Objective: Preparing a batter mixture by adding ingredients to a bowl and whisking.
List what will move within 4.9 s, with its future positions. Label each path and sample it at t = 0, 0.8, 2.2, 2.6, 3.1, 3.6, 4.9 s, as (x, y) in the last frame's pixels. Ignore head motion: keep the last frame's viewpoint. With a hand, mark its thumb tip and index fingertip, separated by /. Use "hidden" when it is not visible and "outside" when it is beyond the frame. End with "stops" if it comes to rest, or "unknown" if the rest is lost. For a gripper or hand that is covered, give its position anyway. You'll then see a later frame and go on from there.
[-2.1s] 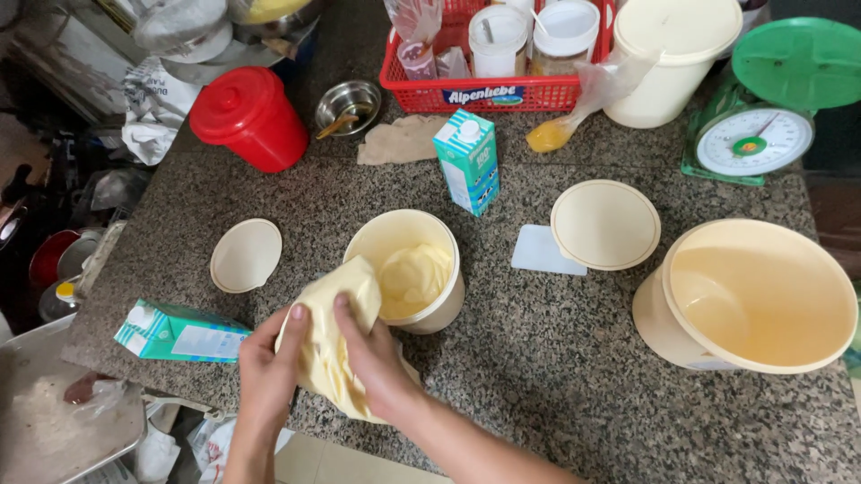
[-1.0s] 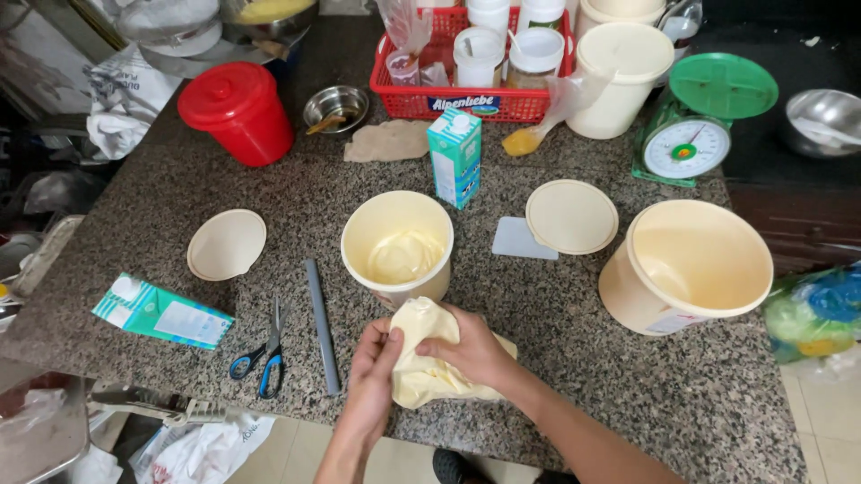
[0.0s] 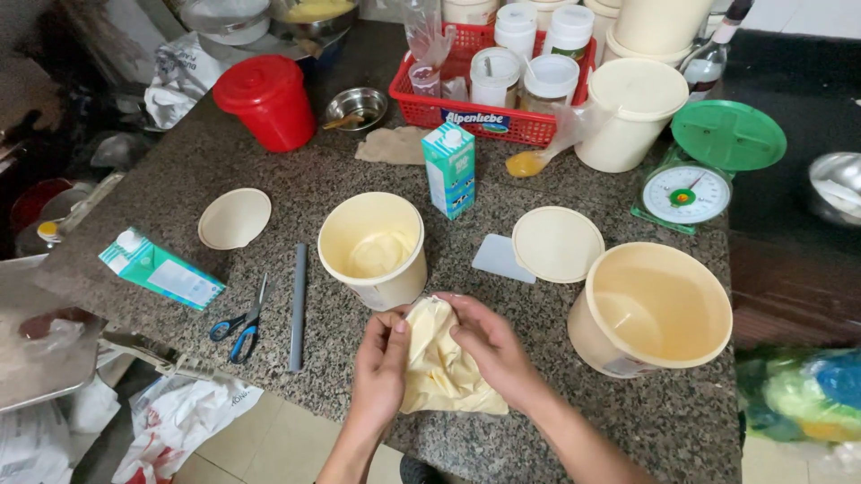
plastic bag of pale yellow butter: (439, 360) (409, 360) (371, 339) (422, 319) (482, 321) (650, 269) (670, 328)
left hand: (402, 324)/(411, 326) (361, 330)/(371, 329) (330, 309)/(340, 311) (388, 283)/(396, 285) (454, 277)/(461, 278) (649, 167)/(644, 181) (682, 307)/(666, 296)
right hand: (452, 334)/(436, 300) (443, 271)/(436, 247) (448, 287)/(420, 271) (459, 288)/(432, 261) (532, 278)/(494, 258) (815, 262)/(793, 239) (778, 271)/(757, 259)

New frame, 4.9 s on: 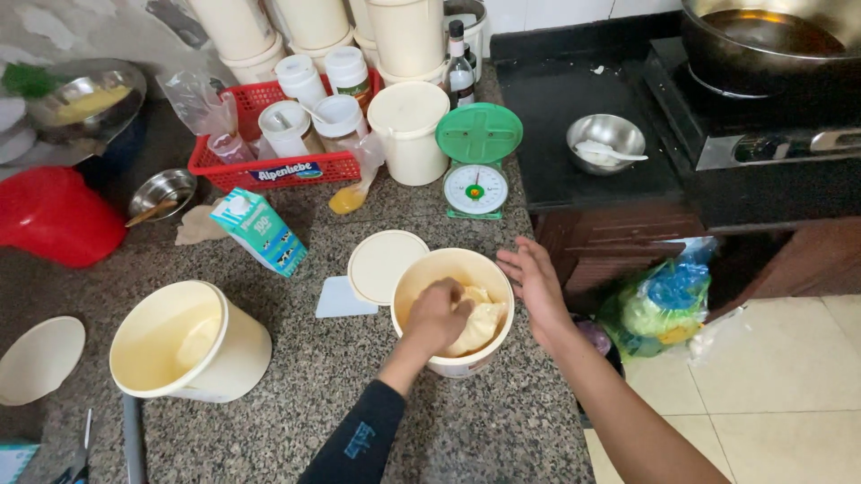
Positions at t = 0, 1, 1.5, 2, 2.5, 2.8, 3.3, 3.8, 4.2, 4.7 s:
large cream plastic tub: (453, 312) (463, 313) (461, 310) (464, 313) (454, 332) (450, 358) (451, 442) (528, 472) outside hidden
round cream tub lid: (383, 265) (386, 251) (460, 293) (464, 302) (453, 306) (448, 327) (451, 428) (540, 454) outside hidden
left hand: (469, 301)/(459, 295) (368, 259)/(357, 259) (461, 359)/(464, 333) (431, 249)/(412, 261) (416, 266)/(401, 286) (393, 311)/(383, 324) (425, 468)/outside (485, 441)/(468, 465) outside unknown
right hand: (521, 248)/(514, 238) (485, 240)/(488, 236) (505, 213)/(487, 228) (465, 243)/(500, 198) (479, 237)/(500, 225) (490, 302)/(523, 285) (507, 374)/(534, 356) (608, 418)/(641, 392) outside unknown

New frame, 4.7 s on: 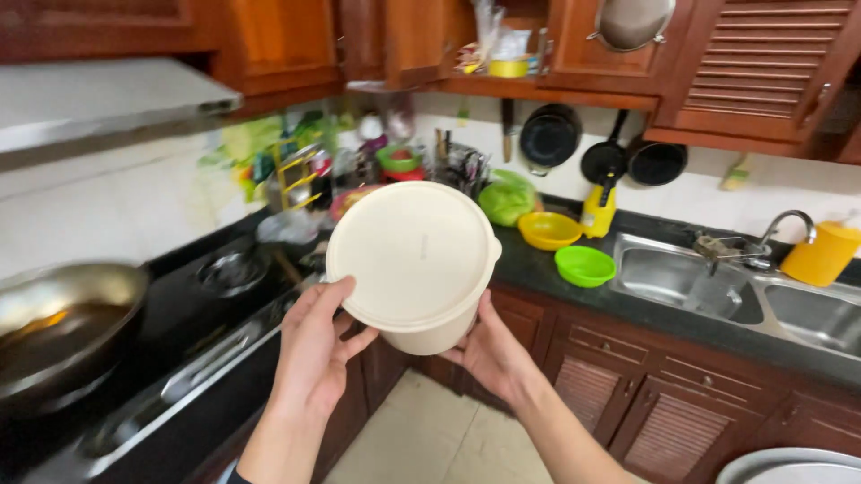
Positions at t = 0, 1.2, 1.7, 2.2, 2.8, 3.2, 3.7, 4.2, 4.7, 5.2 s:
large cream plastic tub: (420, 289) (499, 31) (509, 14) (526, 20) (526, 20) (526, 20) (526, 20) hidden hidden hidden
round cream tub lid: (412, 255) outside outside outside outside outside outside hidden hidden hidden
panelled wooden cabinet door: (414, 40) (414, 40) (414, 40) (414, 40) (414, 40) (431, 5) (487, 19) (475, 38) stops
left hand: (345, 282)/(347, 295) (519, 46)/(471, 21) (518, 25)/(481, 5) (514, 27)/(499, 7) (433, 26)/(419, 3) (444, 32)/(426, 33) (531, 78)/(524, 69) (423, 154)/(414, 143) outside unknown
right hand: (484, 290)/(450, 289) (533, 55)/(543, 59) (522, 57)/(531, 49) (520, 64)/(514, 47) (496, 60)/(485, 52) (511, 65)/(500, 65) (545, 91)/(528, 99) (416, 134)/(396, 164) (174, 367)/(155, 419) unknown

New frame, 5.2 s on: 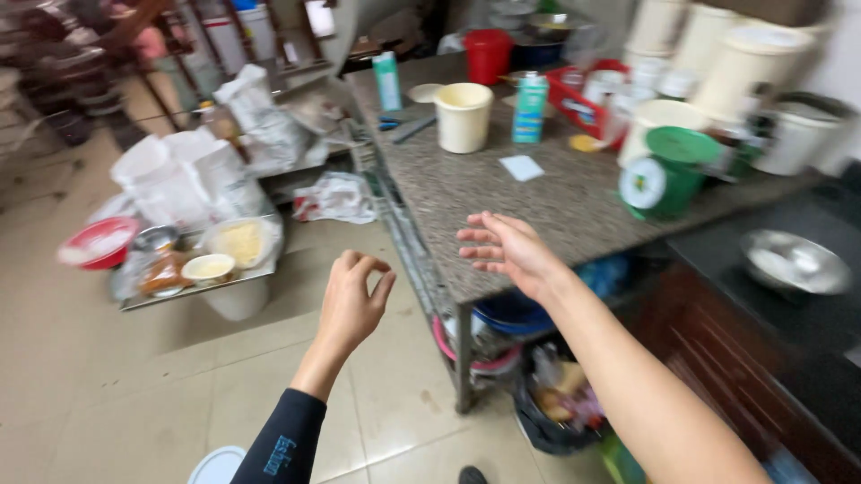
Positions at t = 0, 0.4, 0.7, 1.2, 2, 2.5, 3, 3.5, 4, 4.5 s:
left hand: (387, 276)/(379, 260) (345, 165)/(344, 147) (425, 138)/(431, 133) (662, 321)/(684, 324) unknown
right hand: (486, 218)/(468, 228) (441, 134)/(433, 142) (513, 120)/(510, 126) outside unknown

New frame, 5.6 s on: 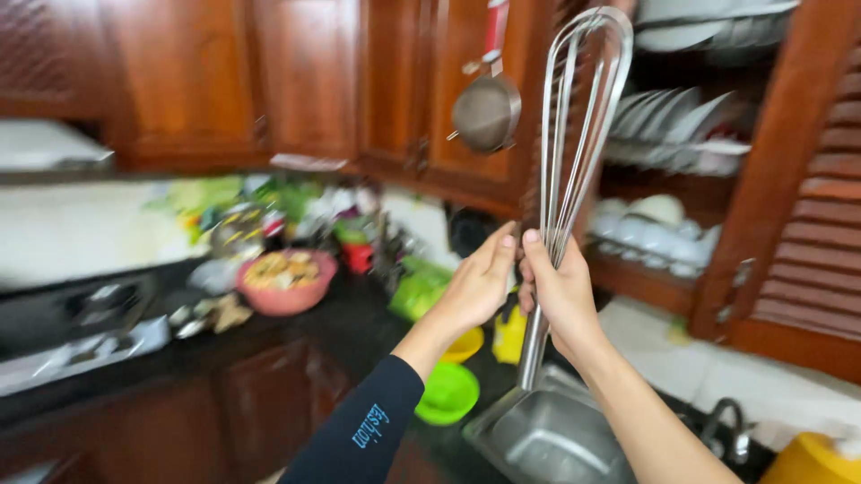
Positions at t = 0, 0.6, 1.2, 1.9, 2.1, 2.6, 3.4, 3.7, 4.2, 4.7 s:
large steel whisk: (565, 195) outside hidden hidden hidden hidden hidden hidden hidden hidden
left hand: (507, 237)/(510, 223) outside unknown
right hand: (534, 231)/(529, 249) outside unknown

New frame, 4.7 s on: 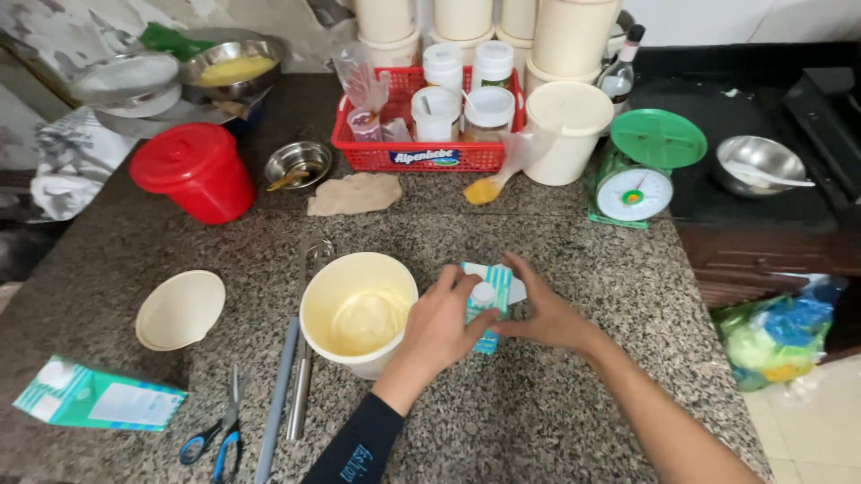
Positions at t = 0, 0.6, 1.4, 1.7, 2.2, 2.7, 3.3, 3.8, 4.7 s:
teal milk carton: (486, 307) (472, 326) (475, 333) (471, 345) (456, 323) (457, 309) (456, 287) stops
small white screw cap: (483, 293) hidden hidden hidden hidden (363, 291) (305, 318) (313, 320) (314, 319)
left hand: (489, 313)/(478, 282) (461, 323)/(459, 305) (460, 349)/(477, 323) (453, 330)/(450, 314) (402, 290)/(381, 319) (368, 302)/(369, 302) (299, 320)/(303, 325) (310, 321)/(307, 324) (314, 321)/(305, 325)
right hand: (494, 333)/(513, 255) (472, 354)/(467, 290) (459, 365)/(476, 302) (462, 376)/(470, 307) (448, 365)/(446, 283) (447, 347)/(447, 270) (456, 322)/(428, 254) (448, 317)/(429, 254) (443, 318)/(429, 254)

